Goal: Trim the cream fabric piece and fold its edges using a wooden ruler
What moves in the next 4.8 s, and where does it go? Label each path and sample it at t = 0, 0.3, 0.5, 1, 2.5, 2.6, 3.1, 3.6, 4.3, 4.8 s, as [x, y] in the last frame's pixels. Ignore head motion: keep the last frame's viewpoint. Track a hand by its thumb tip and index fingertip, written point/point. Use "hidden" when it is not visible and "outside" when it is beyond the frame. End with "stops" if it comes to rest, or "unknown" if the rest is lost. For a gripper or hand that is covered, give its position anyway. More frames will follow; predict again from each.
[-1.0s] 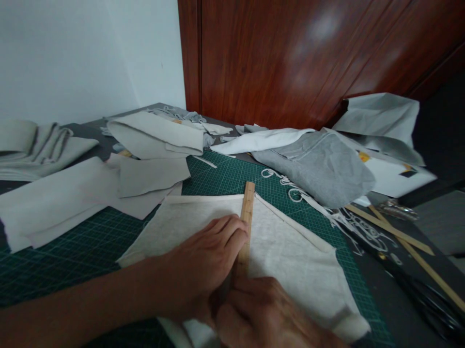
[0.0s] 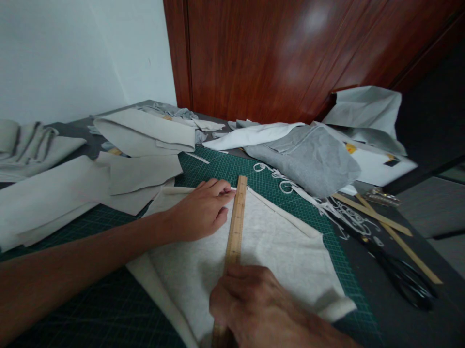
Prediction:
left hand: [226, 208]/[237, 199] [228, 203]/[236, 192] [231, 202]/[237, 190] [228, 196]/[241, 191] [242, 205]/[245, 195] [241, 205]/[245, 194] [243, 205]/[247, 190] [245, 206]/[245, 198] [246, 206]/[247, 202] [247, 208]/[248, 203]
right hand: [202, 345]/[215, 324] outside/[215, 327] outside/[215, 325] outside/[215, 327] outside/[213, 333] outside/[214, 332] outside/[213, 329] outside/[213, 330] outside/[214, 331] outside/[213, 328]

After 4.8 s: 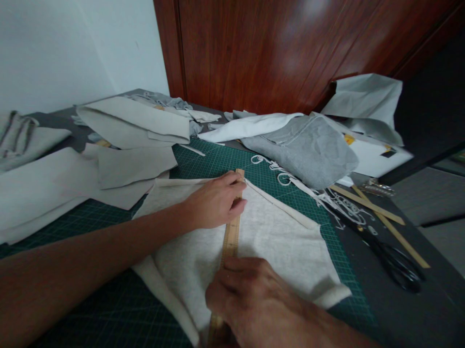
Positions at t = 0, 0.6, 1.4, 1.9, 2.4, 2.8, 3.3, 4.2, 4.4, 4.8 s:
wooden ruler: [231, 238] [231, 238] [232, 245] [230, 247] stops
pink tailor's chalk: hidden hidden hidden [248, 303] hidden hidden hidden hidden hidden [274, 266]
left hand: [244, 200]/[246, 195] [245, 201]/[246, 196] [243, 221]/[247, 202] [235, 263]/[246, 217] [227, 337]/[246, 214] [230, 335]/[248, 216] stops
right hand: outside/[212, 318] outside/[212, 319] outside/[219, 328] [219, 329]/[245, 325] outside outside outside outside outside [266, 269]/[266, 275]

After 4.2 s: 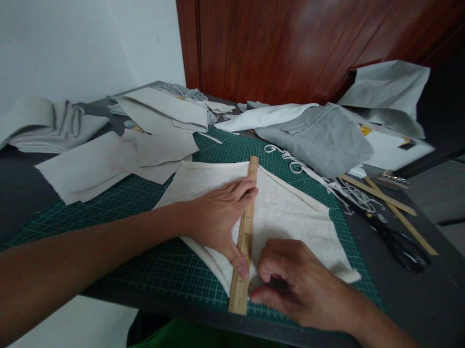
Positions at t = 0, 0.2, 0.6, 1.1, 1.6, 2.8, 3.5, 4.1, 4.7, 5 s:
pink tailor's chalk: hidden hidden [285, 230] [267, 266] [259, 284] [254, 287] [253, 290] [253, 283] [255, 271] [254, 255]
right hand: [249, 296]/[269, 291] [248, 297]/[268, 288] [278, 232]/[278, 237] [261, 272]/[264, 285] [258, 291]/[249, 290] [255, 299]/[251, 295] [253, 302]/[250, 302] [250, 294]/[250, 294] [255, 280]/[255, 282] [253, 263]/[255, 263]

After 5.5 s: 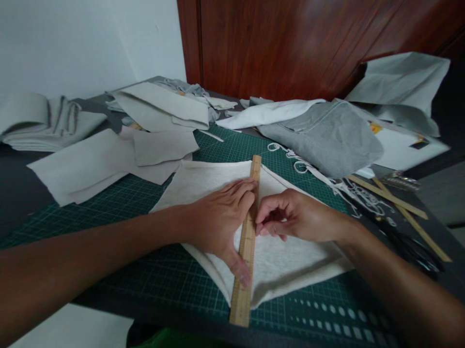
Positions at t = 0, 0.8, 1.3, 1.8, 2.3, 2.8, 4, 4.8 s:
pink tailor's chalk: [259, 229] [260, 201] [262, 185] [262, 172] [262, 162] [264, 158] hidden hidden
left hand: [249, 287]/[258, 205] [250, 289]/[262, 203] [250, 293]/[264, 199] [248, 292]/[262, 197] [246, 294]/[261, 197] [246, 293]/[263, 198] [246, 280]/[258, 200] [247, 275]/[260, 199]
right hand: [259, 235]/[262, 231] [259, 207]/[263, 203] [259, 192]/[264, 185] [258, 177]/[263, 171] [258, 167]/[264, 159] [257, 161]/[264, 155] [307, 240]/[302, 251] [294, 296]/[301, 323]

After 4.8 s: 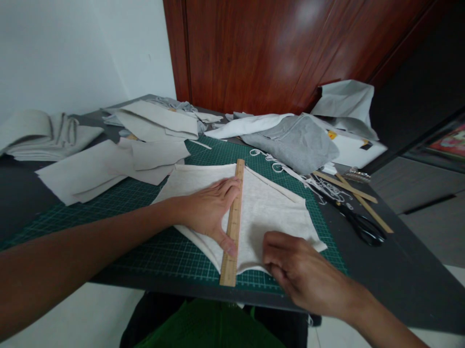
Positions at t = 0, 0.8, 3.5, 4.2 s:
right hand: [270, 263]/[275, 281] [273, 274]/[292, 285] unknown

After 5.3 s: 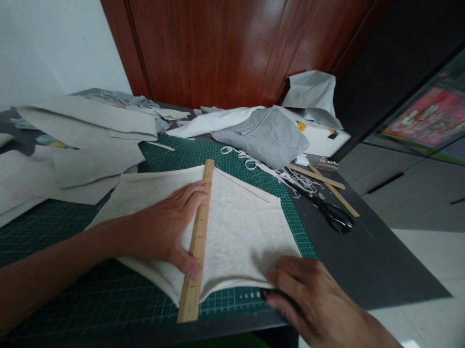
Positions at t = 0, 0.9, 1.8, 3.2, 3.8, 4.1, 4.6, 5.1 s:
wooden ruler: [201, 227] [198, 229] [189, 226] [195, 246] stops
cream fabric piece: [209, 225] [209, 225] [209, 233] [211, 223] [206, 232] [205, 230] [206, 208] [204, 190]
left hand: [195, 272]/[211, 198] [195, 259]/[210, 221] [223, 228]/[217, 229] [226, 305]/[246, 308] [185, 342]/[224, 307] [186, 334]/[223, 318] [196, 275]/[210, 252] [193, 231]/[205, 231]
right hand: [267, 300]/[275, 304] [274, 293]/[273, 294] [272, 291]/[274, 293] [275, 301]/[275, 314] [280, 307]/[281, 310] [270, 296]/[282, 307] [266, 255]/[269, 256] [262, 234]/[264, 238]

